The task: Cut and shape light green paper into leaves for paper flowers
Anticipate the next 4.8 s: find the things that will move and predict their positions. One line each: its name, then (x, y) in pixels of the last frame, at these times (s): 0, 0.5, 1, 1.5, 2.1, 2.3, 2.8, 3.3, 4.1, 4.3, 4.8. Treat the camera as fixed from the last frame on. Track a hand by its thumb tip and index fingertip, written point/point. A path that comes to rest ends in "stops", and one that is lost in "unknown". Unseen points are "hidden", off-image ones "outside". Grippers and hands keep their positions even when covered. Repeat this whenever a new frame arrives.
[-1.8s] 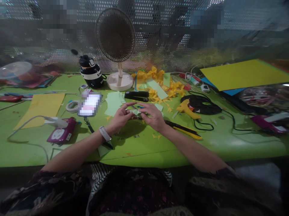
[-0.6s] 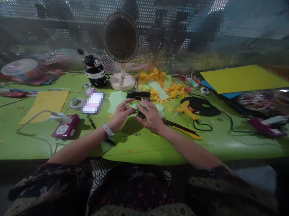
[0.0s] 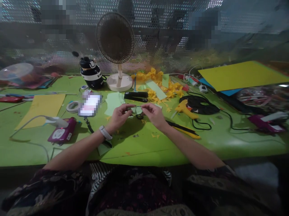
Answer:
right hand: (141, 110)/(140, 108) (137, 115)/(137, 105) (139, 115)/(135, 105) (139, 114)/(135, 105) (139, 113)/(135, 108) (140, 113)/(135, 109) (144, 107)/(140, 104) (143, 111)/(138, 108) (142, 111)/(140, 114) (142, 111)/(140, 114) (142, 113)/(137, 113)

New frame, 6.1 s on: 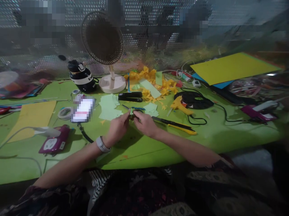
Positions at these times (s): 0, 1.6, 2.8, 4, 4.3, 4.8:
folded light green paper leaf: (132, 113) (129, 111) (132, 112) (133, 113) (132, 111) (136, 106)
left hand: (130, 118)/(133, 111) (130, 117)/(131, 104) (130, 114)/(130, 109) (131, 114)/(129, 116) (128, 113)/(127, 116) (118, 103)/(119, 104)
right hand: (134, 118)/(129, 117) (131, 115)/(127, 110) (134, 114)/(133, 108) (132, 113)/(135, 114) (135, 110)/(137, 114) (139, 108)/(139, 111)

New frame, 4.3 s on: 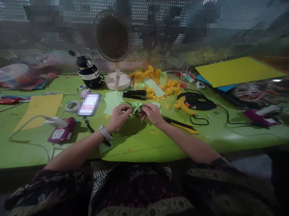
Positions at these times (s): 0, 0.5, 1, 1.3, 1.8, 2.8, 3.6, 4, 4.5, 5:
folded light green paper leaf: (137, 108) (141, 103) (135, 124) stops
light green paper rectangle: (103, 148) (103, 148) (103, 148) (103, 148) (108, 144) (125, 107) (130, 110) (128, 109) (118, 104) (117, 104)
black-handled scissors: (137, 112) (137, 112) (137, 112) (137, 112) (137, 112) (140, 111) (142, 102) (142, 102) (136, 108) (134, 111)
left hand: (133, 109)/(132, 113) (124, 99)/(124, 100) (119, 113)/(117, 111) (102, 142)/(110, 128) (105, 139)/(103, 134) (125, 107)/(121, 106) (130, 112)/(128, 106) (135, 115)/(133, 111) (129, 107)/(128, 106) (127, 106)/(127, 106)
right hand: (139, 107)/(141, 111) (143, 105)/(143, 108) (140, 120)/(143, 121) (139, 118)/(142, 117) (139, 117)/(141, 117) (143, 117)/(147, 116) (137, 109)/(144, 90) (135, 110)/(142, 90) (135, 115)/(135, 106) (134, 120)/(133, 112)

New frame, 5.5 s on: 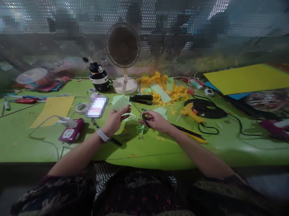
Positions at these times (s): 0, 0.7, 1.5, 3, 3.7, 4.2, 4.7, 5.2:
light green paper rectangle: (121, 104) (123, 107) (124, 107) (123, 108) (124, 108) (125, 109) (126, 110) (127, 112)
right hand: (138, 124)/(140, 117) (137, 126)/(139, 118) (137, 126)/(139, 118) (137, 125)/(139, 120) (137, 125)/(139, 120) (137, 125)/(138, 121) stops

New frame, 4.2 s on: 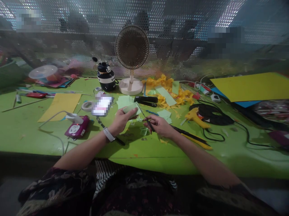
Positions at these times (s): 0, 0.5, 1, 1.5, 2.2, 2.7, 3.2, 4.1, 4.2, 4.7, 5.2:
light green paper rectangle: (131, 109) (131, 110) (132, 112) (133, 111) (133, 112) (131, 109) (128, 114) (112, 118) (111, 121) (110, 118) (110, 118)
black-handled scissors: (146, 119) (146, 119) (146, 119) (145, 119) (145, 120) (152, 112) (151, 105) (144, 113) (144, 113) (144, 116) (144, 116)
left hand: (138, 109)/(136, 109) (138, 109)/(136, 110) (131, 105)/(135, 103) (134, 110)/(135, 101) (133, 111)/(135, 101) (130, 107)/(132, 103) (140, 105)/(141, 104) (117, 115)/(119, 113) (117, 117)/(118, 116) (138, 119)/(140, 119) (138, 117)/(139, 118)
right hand: (141, 126)/(143, 122) (141, 126)/(142, 122) (141, 126)/(142, 124) (140, 126)/(141, 123) (141, 125)/(142, 125) (148, 116)/(149, 112) (153, 111)/(154, 108) (144, 117)/(145, 112) (145, 117)/(145, 113) (152, 114)/(149, 108) (154, 113)/(151, 110)

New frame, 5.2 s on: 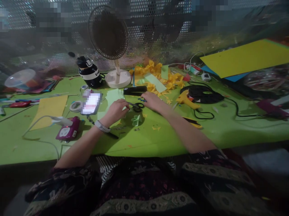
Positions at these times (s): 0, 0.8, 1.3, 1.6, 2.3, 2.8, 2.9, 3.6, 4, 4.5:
thin blue pen tool: (142, 100) (141, 94) (136, 96) (136, 95) (134, 96) (136, 97) (137, 98) (137, 103) (136, 103) (135, 104)
thin light green paper strip: (127, 108) (130, 106) (130, 105) (131, 104) (132, 104) (130, 99) (127, 100) (127, 105) (127, 106) (130, 107)
left hand: (128, 109)/(129, 110) (129, 104)/(128, 104) (129, 105)/(128, 104) (130, 105)/(128, 105) (129, 105)/(129, 105) (129, 103)/(130, 100) (126, 100)/(126, 98) (127, 103)/(127, 103) (130, 107)/(129, 104) (130, 109)/(132, 109)
right hand: (145, 102)/(141, 100) (142, 93)/(141, 90) (137, 98)/(137, 98) (138, 97)/(138, 97) (136, 98)/(138, 98) (136, 97)/(135, 98) (137, 98)/(136, 99) (137, 105)/(138, 105) stops

